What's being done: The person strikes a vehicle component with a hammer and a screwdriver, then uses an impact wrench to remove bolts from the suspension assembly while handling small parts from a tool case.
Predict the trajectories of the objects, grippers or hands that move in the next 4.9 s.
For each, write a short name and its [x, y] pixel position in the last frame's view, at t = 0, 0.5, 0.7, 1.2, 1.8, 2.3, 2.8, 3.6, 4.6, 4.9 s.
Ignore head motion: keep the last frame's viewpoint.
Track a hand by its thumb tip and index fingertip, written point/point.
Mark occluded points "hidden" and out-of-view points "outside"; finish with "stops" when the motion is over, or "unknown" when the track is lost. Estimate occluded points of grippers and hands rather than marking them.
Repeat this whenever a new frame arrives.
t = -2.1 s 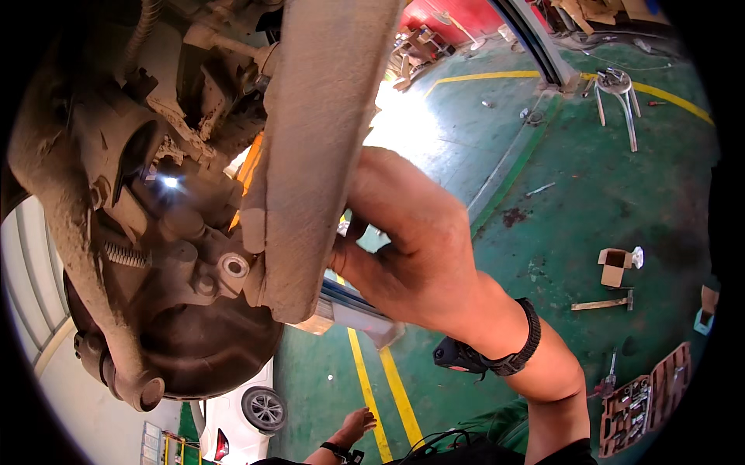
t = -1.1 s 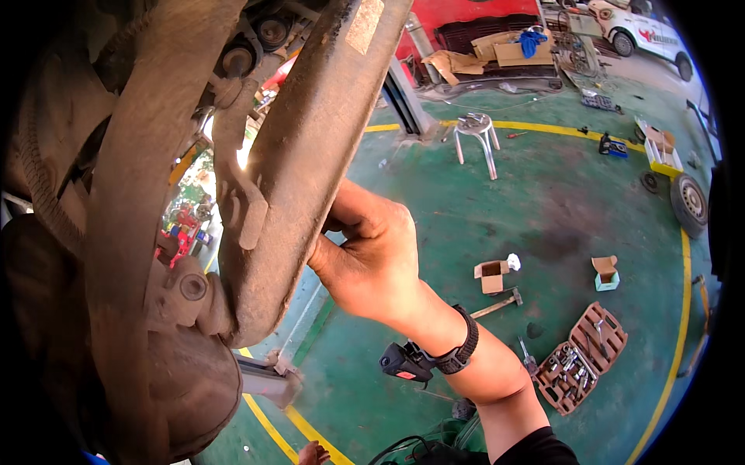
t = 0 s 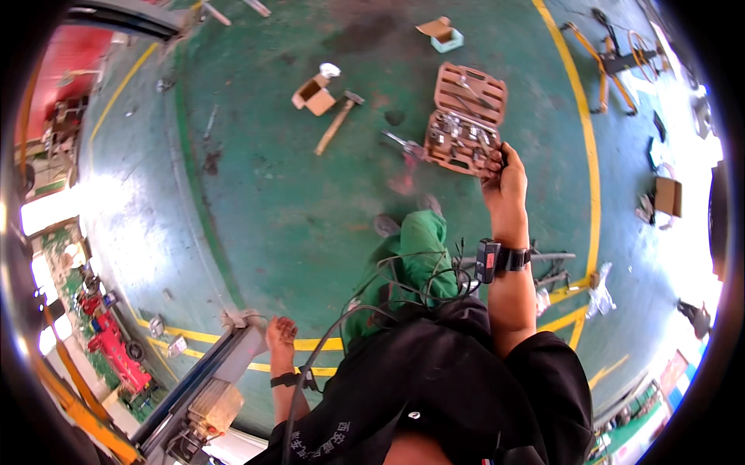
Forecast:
black deep socket: hidden [477, 153] [477, 153] [477, 153] [350, 120] hidden hidden hidden hidden [259, 168]
left hand: [275, 315]/[282, 318] [338, 226]/[345, 230] [399, 193]/[405, 198] [418, 184]/[424, 188] [347, 197]/[346, 192] [253, 398]/[254, 389] [280, 403]/[284, 394] [289, 388]/[291, 378] [289, 394]/[290, 384] [287, 381]/[285, 372]
right hand: [505, 141]/[500, 144] [507, 153]/[502, 155] [487, 158]/[483, 161] [458, 162]/[468, 167] [354, 105]/[344, 116] [60, 264]/[49, 246] unknown

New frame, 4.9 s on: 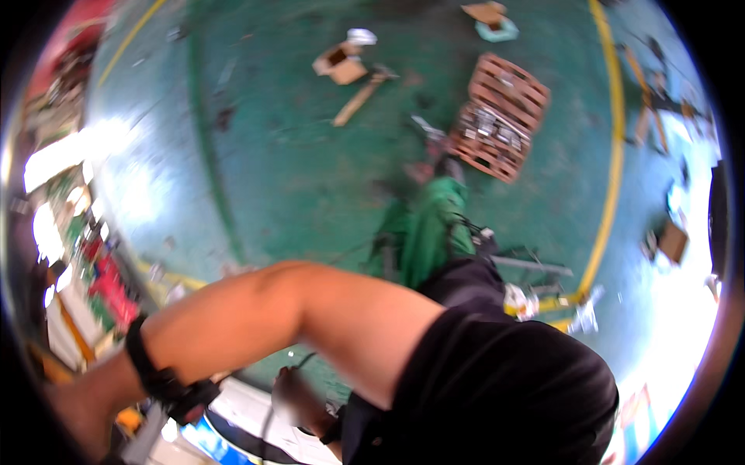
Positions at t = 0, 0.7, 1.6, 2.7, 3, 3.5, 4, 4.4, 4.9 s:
red cordless impact wrench: [433, 149] [433, 149] [433, 149] [433, 149] [432, 139] [428, 144] [429, 139] [428, 140] [408, 138]
long silver socket: [421, 123] [421, 123] [421, 123] [421, 123] [421, 123] [409, 114] [483, 135] [483, 135] hidden
black deep socket: [280, 292] [467, 160] [502, 153] [502, 153] [502, 153] [502, 153] [502, 153] [502, 153] hidden
black impact socket: hidden hidden [500, 166] [434, 175] [422, 175] [417, 172] [422, 175] [418, 164] [386, 155]
left hand: [290, 370]/[288, 360] [399, 200]/[404, 202] [451, 176]/[454, 181] [433, 163]/[437, 165] [418, 164]/[421, 166] [413, 162]/[416, 165] [418, 166]/[421, 167] [410, 159]/[414, 158] [372, 148]/[382, 153]
right hand: [103, 445]/[102, 428] [460, 165]/[459, 168] [495, 167]/[503, 168] [447, 161]/[449, 170] [425, 142]/[431, 140] [419, 126]/[425, 125] [470, 150]/[469, 155] [425, 157]/[431, 155] [425, 182]/[424, 169]

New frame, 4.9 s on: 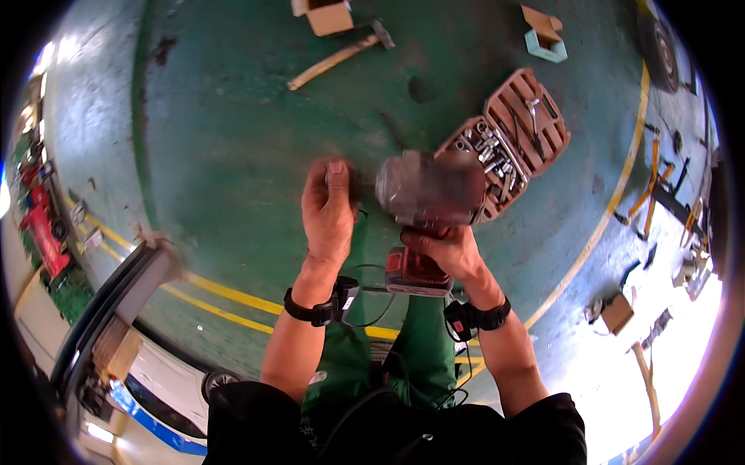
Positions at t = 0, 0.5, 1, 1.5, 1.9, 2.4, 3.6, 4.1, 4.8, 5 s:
red cordless impact wrench: [428, 207] outside hidden hidden hidden hidden hidden hidden hidden hidden
black impact socket: [353, 186] outside outside hidden hidden hidden hidden hidden hidden hidden
left hand: [328, 165]/[346, 177] outside unknown
right hand: [406, 245]/[409, 219] [362, 442]/[350, 423] outside unknown

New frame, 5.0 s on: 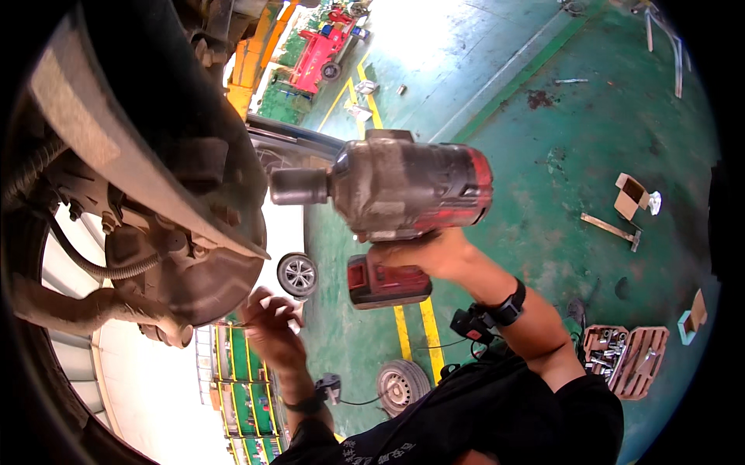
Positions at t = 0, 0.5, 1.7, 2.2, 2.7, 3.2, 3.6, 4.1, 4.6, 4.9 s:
red cordless impact wrench: [405, 203] [463, 253] [366, 212] [369, 212] [373, 215] [454, 236] [522, 249] [567, 265] [644, 268] [678, 302]
black impact socket: [298, 186] [379, 251] [254, 208] [270, 196] [284, 189] [379, 212] [472, 221] [541, 219] [637, 222] [680, 272]
left hand: [235, 323]/[246, 281] [368, 270]/[364, 228] [146, 304]/[130, 298] [160, 279]/[142, 293] [154, 284]/[144, 293] [311, 250]/[339, 236] [456, 215]/[471, 213] [532, 206]/[540, 208] [602, 187]/[602, 188] [622, 199]/[617, 196]
right hand: [379, 257]/[371, 218] [440, 293]/[433, 268] [342, 244]/[325, 216] [338, 278]/[332, 251] [352, 279]/[339, 244] [433, 282]/[427, 254] [514, 279]/[519, 258] [550, 282]/[561, 265] [625, 269]/[632, 258] [665, 296]/[665, 294]

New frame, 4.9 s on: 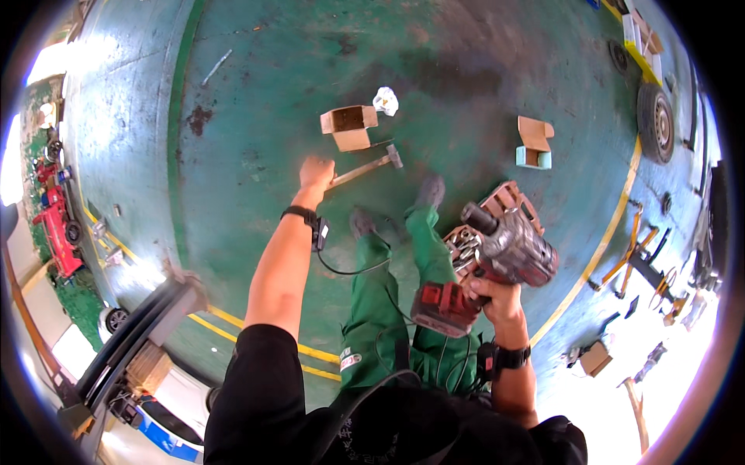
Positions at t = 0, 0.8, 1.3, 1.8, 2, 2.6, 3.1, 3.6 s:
red cordless impact wrench: [503, 262] [568, 180] hidden hidden hidden hidden hidden hidden
black impact socket: [478, 219] [557, 109] hidden hidden hidden hidden hidden hidden
left hand: [331, 165]/[325, 165] [264, 236]/[264, 242] [189, 163]/[198, 152] [23, 280]/[34, 236] unknown
right hand: [473, 283]/[472, 266] [537, 204]/[527, 178] unknown

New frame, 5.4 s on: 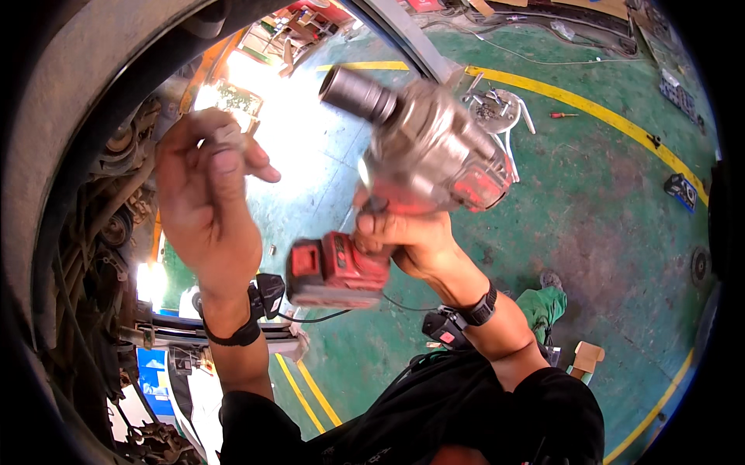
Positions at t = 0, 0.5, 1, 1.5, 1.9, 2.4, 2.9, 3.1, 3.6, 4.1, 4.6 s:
red cordless impact wrench: [417, 172] [395, 92] [378, 95] [372, 101] [392, 98] [483, 174] [504, 216] [502, 221] [504, 228] [510, 227] [522, 218]
black impact socket: [356, 94] outside [344, 10] [341, 20] [372, 8] [449, 114] [452, 188] [453, 199] [451, 218] [453, 216] [466, 196]
rusty flange nut: [227, 137] [173, 286] [240, 324] [242, 329] [246, 314] [330, 191] [350, 215] [358, 225] [377, 248] hidden hidden
rusty flange nut: hidden hidden hidden hidden hidden [431, 103] [412, 164] [403, 193] [376, 268] hidden hidden
left hand: [237, 148]/[241, 123] [156, 288]/[175, 278] [221, 318]/[238, 318] [221, 320]/[241, 321] [228, 305]/[247, 306] [322, 175]/[348, 161] [443, 177]/[439, 165] [438, 187]/[435, 177] [355, 227]/[376, 228] [141, 237]/[153, 230] [126, 122]/[136, 115]
right hand: [369, 221]/[362, 194] [307, 117]/[327, 82] [298, 118]/[309, 103] [289, 109]/[292, 101] [315, 113]/[315, 106] [428, 205]/[436, 180] [468, 249]/[468, 227] [474, 257]/[471, 235] [483, 276]/[477, 253] [489, 275]/[483, 253] [498, 262]/[496, 236]

